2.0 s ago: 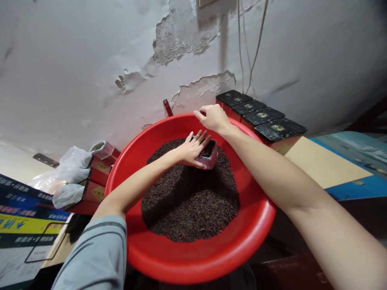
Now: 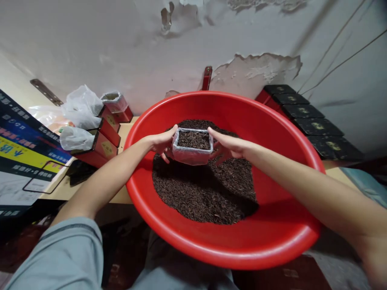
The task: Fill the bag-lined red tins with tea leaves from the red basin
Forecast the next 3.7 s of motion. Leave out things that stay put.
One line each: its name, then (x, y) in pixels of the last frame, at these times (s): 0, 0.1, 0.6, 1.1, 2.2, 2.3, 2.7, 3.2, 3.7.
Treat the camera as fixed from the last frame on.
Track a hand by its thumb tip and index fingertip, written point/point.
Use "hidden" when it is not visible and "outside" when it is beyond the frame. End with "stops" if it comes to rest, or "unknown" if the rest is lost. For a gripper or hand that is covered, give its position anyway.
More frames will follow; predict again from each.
red tin of tea leaves: (193, 148) (192, 149) (187, 155) (187, 155) (195, 154) (204, 161) (206, 157) (199, 157) (198, 169)
clear plastic liner bag: (193, 151) (192, 151) (189, 128) (191, 134) (199, 141) (202, 148) (202, 135) (191, 131) (196, 158)
left hand: (182, 125)/(183, 150) (183, 123)/(183, 145) (156, 116)/(153, 108) (185, 138)/(188, 132) (188, 149)/(192, 135) (184, 142)/(187, 139) (182, 151)/(182, 151) (200, 159)/(193, 134) (180, 146)/(185, 145)
right hand: (205, 128)/(202, 142) (198, 137)/(201, 148) (229, 107)/(228, 93) (181, 148)/(176, 138) (194, 141)/(185, 126) (191, 147)/(177, 137) (198, 133)/(194, 129) (189, 130)/(193, 129) (188, 157)/(176, 154)

